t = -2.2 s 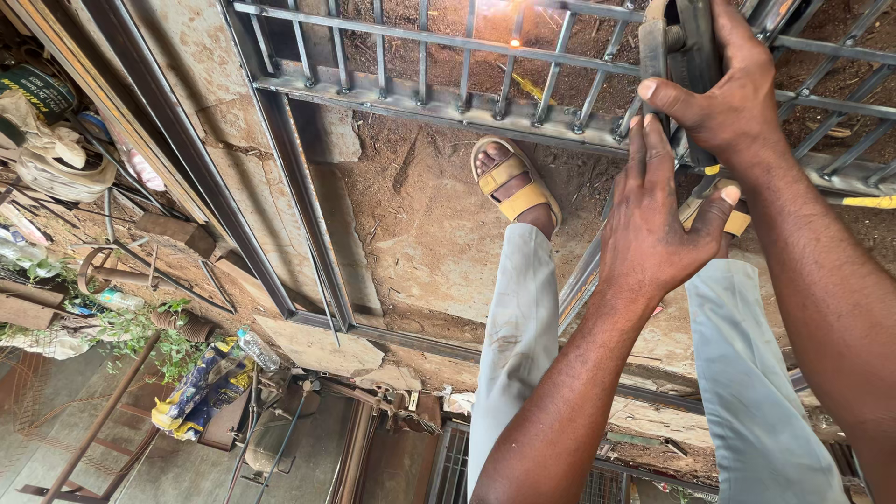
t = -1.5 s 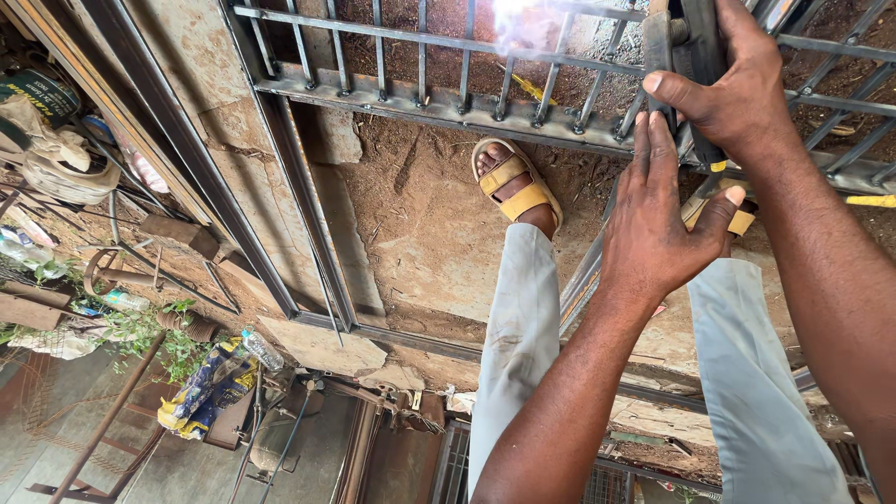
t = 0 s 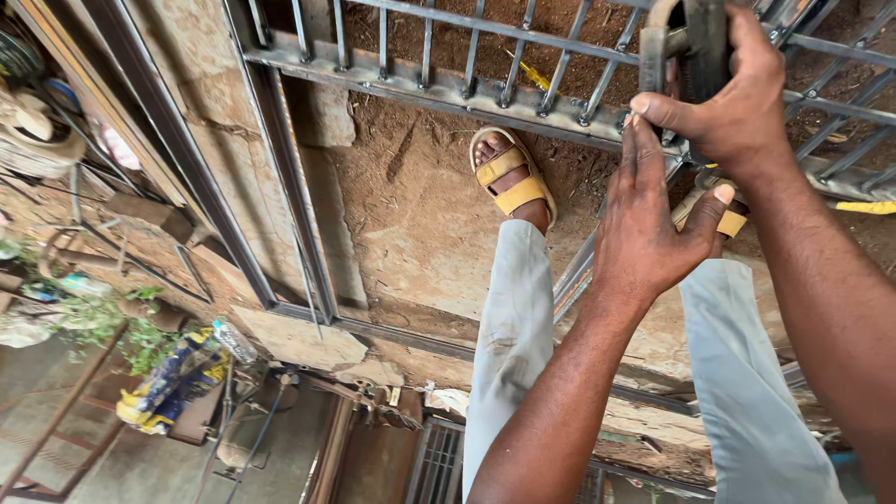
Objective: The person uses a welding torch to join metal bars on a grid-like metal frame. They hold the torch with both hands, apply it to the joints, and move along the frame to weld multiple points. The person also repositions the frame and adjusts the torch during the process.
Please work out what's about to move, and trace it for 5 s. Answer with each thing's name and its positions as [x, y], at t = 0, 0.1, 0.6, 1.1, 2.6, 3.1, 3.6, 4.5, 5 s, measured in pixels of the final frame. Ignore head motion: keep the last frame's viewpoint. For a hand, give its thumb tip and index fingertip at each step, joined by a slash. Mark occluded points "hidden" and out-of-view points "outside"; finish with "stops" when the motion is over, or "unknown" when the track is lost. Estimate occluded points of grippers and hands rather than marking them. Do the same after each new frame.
welding electrode holder (torch): [686, 49] [670, 55] [574, 105] [583, 81] [575, 82] [576, 82] [577, 83] [575, 108] [574, 103]
left hand: [728, 195]/[629, 119] [726, 193]/[620, 132] [693, 202]/[611, 165] [683, 211]/[617, 169] [687, 219]/[620, 172] [690, 218]/[620, 171] [688, 219]/[620, 171] [699, 221]/[633, 172] [691, 224]/[627, 172]
right hand: [630, 109]/[688, 21] [622, 120]/[679, 25] [581, 152]/[613, 103] [595, 121]/[614, 71] [579, 120]/[599, 71] [583, 118]/[594, 67] [583, 118]/[594, 67] [592, 137]/[617, 107] [592, 138]/[605, 101]

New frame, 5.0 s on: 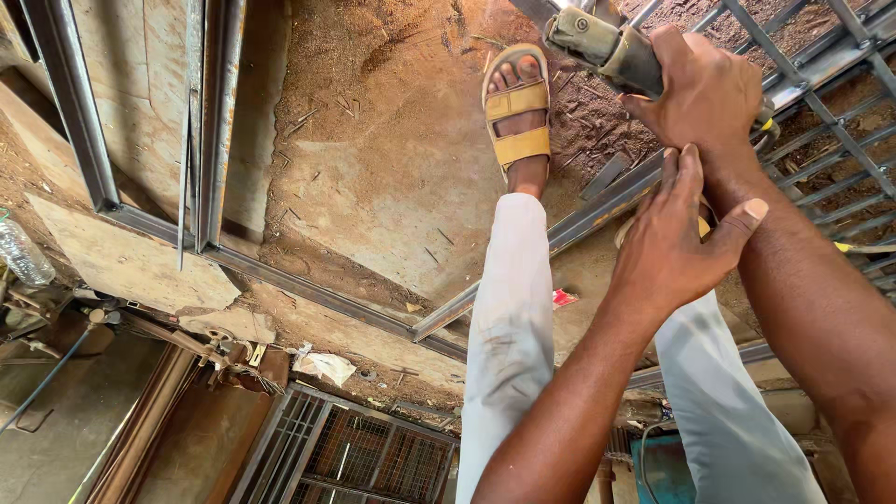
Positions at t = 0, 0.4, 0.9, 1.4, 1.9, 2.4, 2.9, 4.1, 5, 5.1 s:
welding electrode holder (torch): [626, 56] [624, 56] [624, 54] [623, 54] [623, 53] [622, 54] [630, 52] [698, 18] stops
left hand: [762, 212]/[682, 145] [758, 213]/[677, 153] [755, 215]/[674, 155] [757, 213]/[676, 152] [755, 212]/[676, 149] [753, 212]/[673, 151] [756, 197]/[685, 143] [730, 172]/[681, 124] [728, 168]/[683, 115] [725, 168]/[683, 114]
right hand: [627, 103]/[663, 63] [625, 105]/[663, 65] [623, 99]/[660, 61] [624, 100]/[663, 57] [620, 98]/[669, 69] [621, 102]/[661, 58] [608, 105]/[653, 45] outside stops

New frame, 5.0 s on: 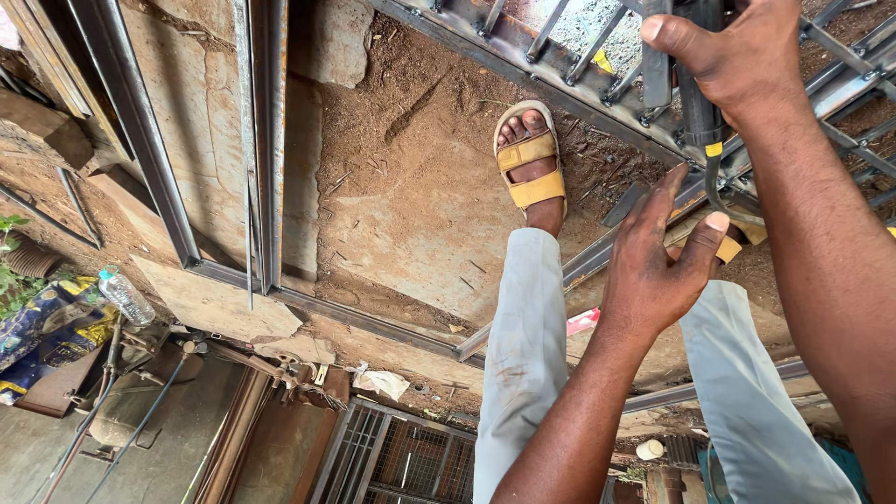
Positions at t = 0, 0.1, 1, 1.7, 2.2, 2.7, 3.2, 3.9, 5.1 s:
welding electrode holder (torch): [692, 77] [692, 76] [689, 75] [714, 56] [713, 52] [717, 47] [716, 48] [715, 46] [569, 4]
left hand: [723, 221]/[678, 167] [720, 222]/[678, 166] [722, 219]/[681, 169] [717, 220]/[676, 166] [710, 221]/[674, 169] [710, 217]/[672, 164] [710, 218]/[669, 165] [708, 216]/[669, 166] [686, 219]/[650, 168]
right hand: [656, 39]/[686, 11] [655, 44]/[686, 11] [654, 40]/outside [690, 16]/[723, 2] [683, 6]/outside [684, 4]/outside outside [688, 2]/outside [559, 39]/outside

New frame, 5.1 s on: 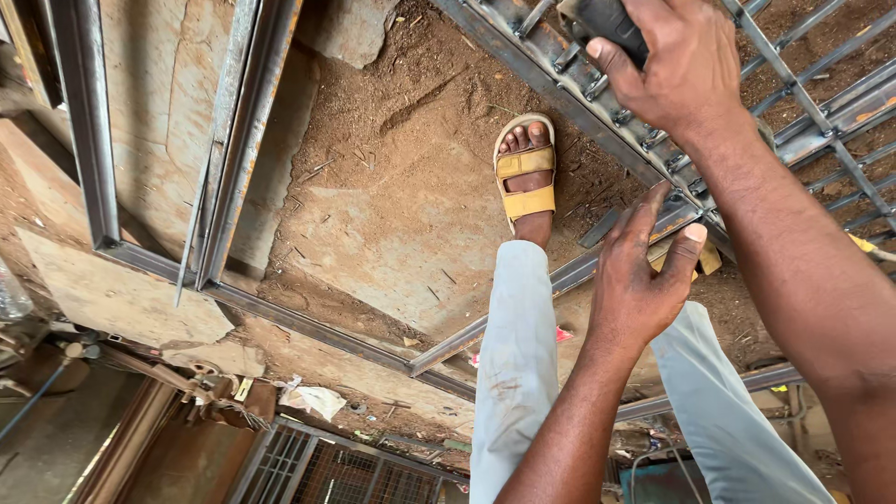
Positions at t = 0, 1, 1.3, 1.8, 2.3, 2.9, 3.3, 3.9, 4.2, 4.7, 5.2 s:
welding electrode holder (torch): [608, 21] [607, 21] [608, 19] [610, 20] [610, 21] [598, 28] [568, 52] [576, 42] [574, 43] stops
left hand: [700, 234]/[662, 185] [692, 232]/[654, 181] [691, 231]/[653, 183] [689, 230]/[654, 182] [690, 229]/[653, 182] [690, 229]/[657, 178] [690, 228]/[655, 188] [690, 228]/[654, 185] [687, 225]/[650, 185] stops
right hand: [591, 52]/outside [601, 48]/[620, 5] [608, 50]/[621, 7] [606, 47]/[623, 9] [606, 45]/[621, 8] [596, 62]/[611, 3] [578, 91]/[582, 28] [584, 82]/[591, 17] [583, 83]/[587, 14] [579, 78]/[581, 11] [573, 79]/[577, 19]

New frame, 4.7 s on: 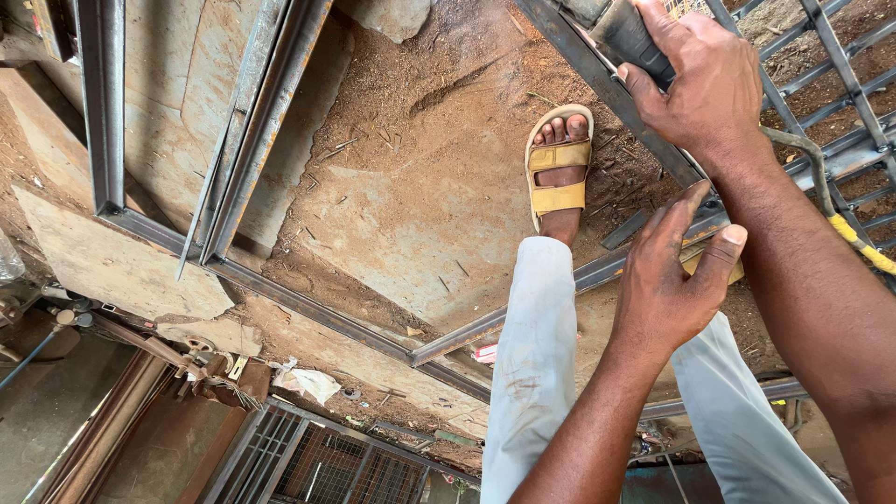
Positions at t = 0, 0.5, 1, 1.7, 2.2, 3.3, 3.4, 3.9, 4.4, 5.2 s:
welding electrode holder (torch): [630, 32] [628, 31] [635, 40] [725, 25] [674, 13] [675, 17] [674, 19] [672, 20] [673, 16] [688, 18]
left hand: [739, 234]/[704, 189] [736, 233]/[699, 189] [739, 231]/[704, 188] [741, 221]/[705, 175] [733, 217]/[693, 168] [730, 213]/[692, 169] stops
right hand: [631, 72]/outside [628, 72]/[643, 7] [623, 82]/[655, 12] outside outside outside outside outside outside outside

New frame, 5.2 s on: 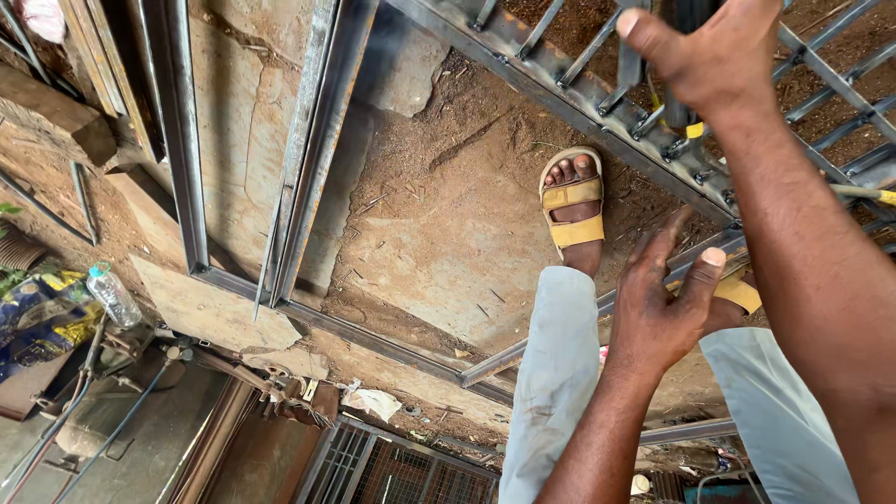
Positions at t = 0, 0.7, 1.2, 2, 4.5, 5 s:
welding electrode holder (torch): [675, 63] [682, 45] [683, 45] [684, 45] hidden hidden
left hand: [721, 258]/[688, 210] [730, 254]/[692, 207] [732, 254]/[693, 207] [727, 250]/[691, 202] [710, 240]/[677, 193] [708, 241]/[677, 193]
right hand: [645, 48]/outside [643, 4]/outside stops

